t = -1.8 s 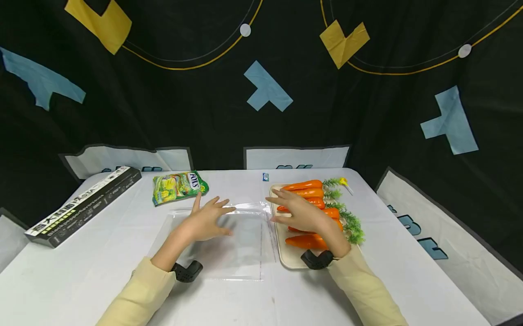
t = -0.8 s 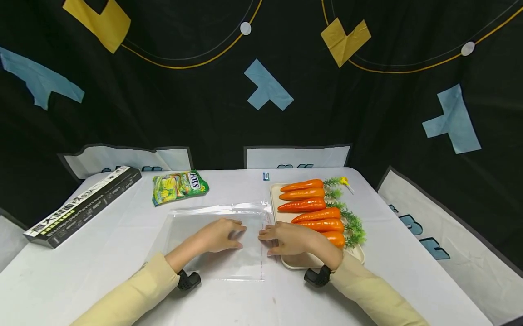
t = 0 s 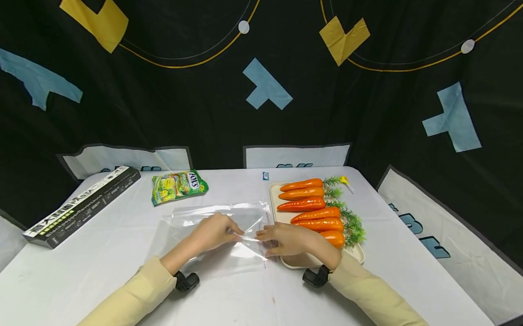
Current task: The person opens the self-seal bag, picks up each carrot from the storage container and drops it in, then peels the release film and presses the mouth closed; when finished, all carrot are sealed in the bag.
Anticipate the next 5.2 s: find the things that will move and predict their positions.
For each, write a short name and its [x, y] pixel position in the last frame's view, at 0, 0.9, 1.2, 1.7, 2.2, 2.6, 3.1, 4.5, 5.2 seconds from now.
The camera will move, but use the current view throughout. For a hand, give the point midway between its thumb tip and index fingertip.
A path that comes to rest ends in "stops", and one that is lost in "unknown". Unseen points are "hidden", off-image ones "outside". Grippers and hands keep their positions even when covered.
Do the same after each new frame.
orange carrot with green leaves: [304, 184] [304, 184] [304, 184] [304, 184] [304, 184] [304, 185] [304, 185] [309, 172] [294, 186]
left hand: [237, 236] [230, 217] [231, 214] stops
right hand: [255, 246] [257, 242] [264, 227] [294, 194] [309, 180] [308, 180] [308, 181] [315, 171] [304, 188]

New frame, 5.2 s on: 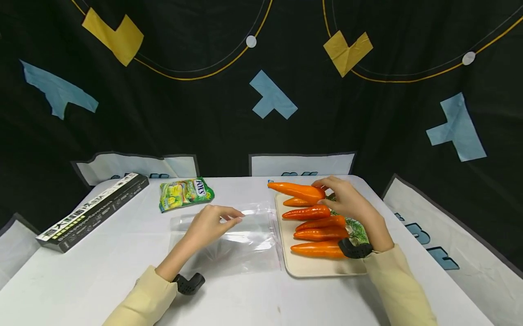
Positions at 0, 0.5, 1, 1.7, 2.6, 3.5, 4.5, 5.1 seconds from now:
orange carrot with green leaves: [300, 191] [290, 214] [271, 232] [249, 245] [248, 243] [236, 246] [233, 244] [233, 244]
right hand: [309, 195] [300, 214] [280, 228] [259, 240] [271, 234] [268, 235] [280, 221] [310, 197]

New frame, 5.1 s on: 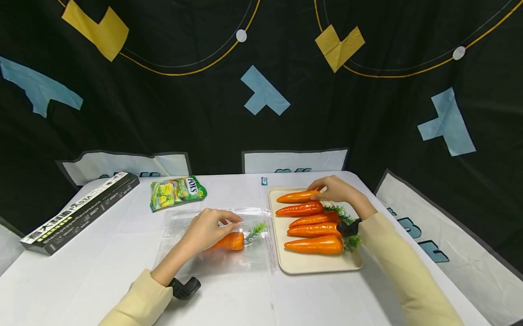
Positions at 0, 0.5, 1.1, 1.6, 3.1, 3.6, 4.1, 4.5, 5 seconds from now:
orange carrot with green leaves: [301, 197] [301, 196] [300, 195] [300, 195] [307, 190] [296, 211] [282, 220] [267, 226] [255, 231]
right hand: [303, 194] [306, 190] [304, 193] [305, 193] [313, 190] [306, 210] [291, 219] [275, 222] [262, 228]

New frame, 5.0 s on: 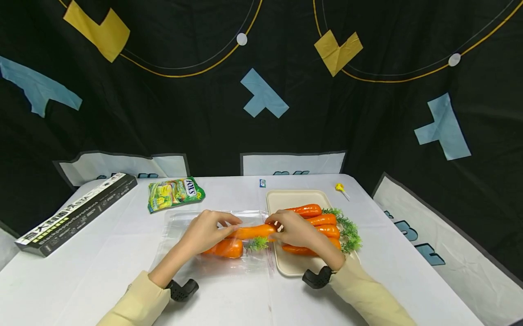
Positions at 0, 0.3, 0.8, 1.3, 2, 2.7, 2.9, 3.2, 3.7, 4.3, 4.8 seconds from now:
orange carrot with green leaves: [254, 233] [249, 236] [248, 237] [248, 237] [248, 237] [242, 234] [236, 234] [231, 233] stops
right hand: [261, 230] [257, 232] [258, 232] [277, 234] [275, 238] [268, 230] [261, 230] [254, 229] [254, 229] [255, 245] [257, 250]

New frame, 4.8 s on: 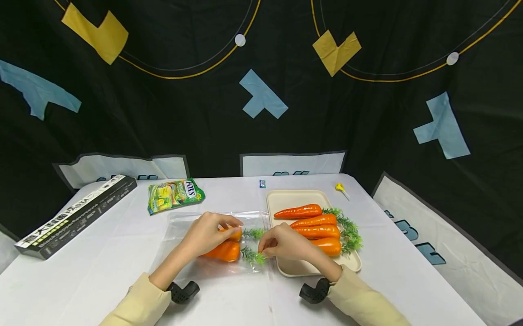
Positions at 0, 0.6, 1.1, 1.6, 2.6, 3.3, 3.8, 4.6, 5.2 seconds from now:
clear self-seal plastic bag: [209, 249] [210, 248] [211, 248] [212, 248] [217, 242] [222, 226] [224, 223] [220, 222] [227, 226]
orange carrot with green leaves: [221, 252] [219, 247] [219, 247] [219, 247] [221, 250] [236, 242] [240, 236] [230, 246] [231, 255]
orange carrot with green leaves: [230, 235] [230, 235] [230, 235] [230, 235] [218, 236] [218, 236] [214, 233] [203, 237] [207, 239]
thin release film strip: hidden hidden hidden hidden hidden [244, 181] [250, 176] [252, 170] [270, 189]
left hand: [234, 228] [233, 225] [237, 223] [242, 213] [222, 196] [199, 185] [197, 179] [207, 176] [211, 183]
right hand: [257, 251] [264, 264] [262, 263] [262, 266] [268, 229] [275, 203] [281, 197] [274, 198] [247, 178]

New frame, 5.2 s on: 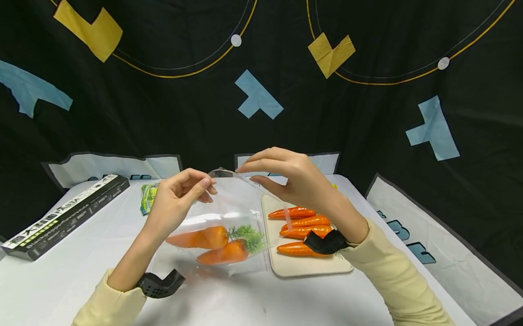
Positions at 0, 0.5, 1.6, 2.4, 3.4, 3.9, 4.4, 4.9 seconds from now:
clear self-seal plastic bag: [222, 225] [224, 226] [228, 225] [224, 223] [217, 220] [214, 217] [206, 215] [205, 215]
orange carrot with green leaves: [226, 254] [227, 254] [232, 257] [233, 251] [225, 251] [222, 245] [214, 243] [214, 240]
orange carrot with green leaves: [202, 238] [204, 239] [207, 240] [205, 240] [198, 238] [196, 233] [187, 232] [185, 231]
thin release film strip: [266, 189] [271, 197] [280, 198] [273, 185] [296, 191] [302, 196] [308, 202] [313, 206]
right hand: [243, 177] [236, 182] [256, 174] [287, 176] [321, 190] [329, 198] [340, 205] [348, 209]

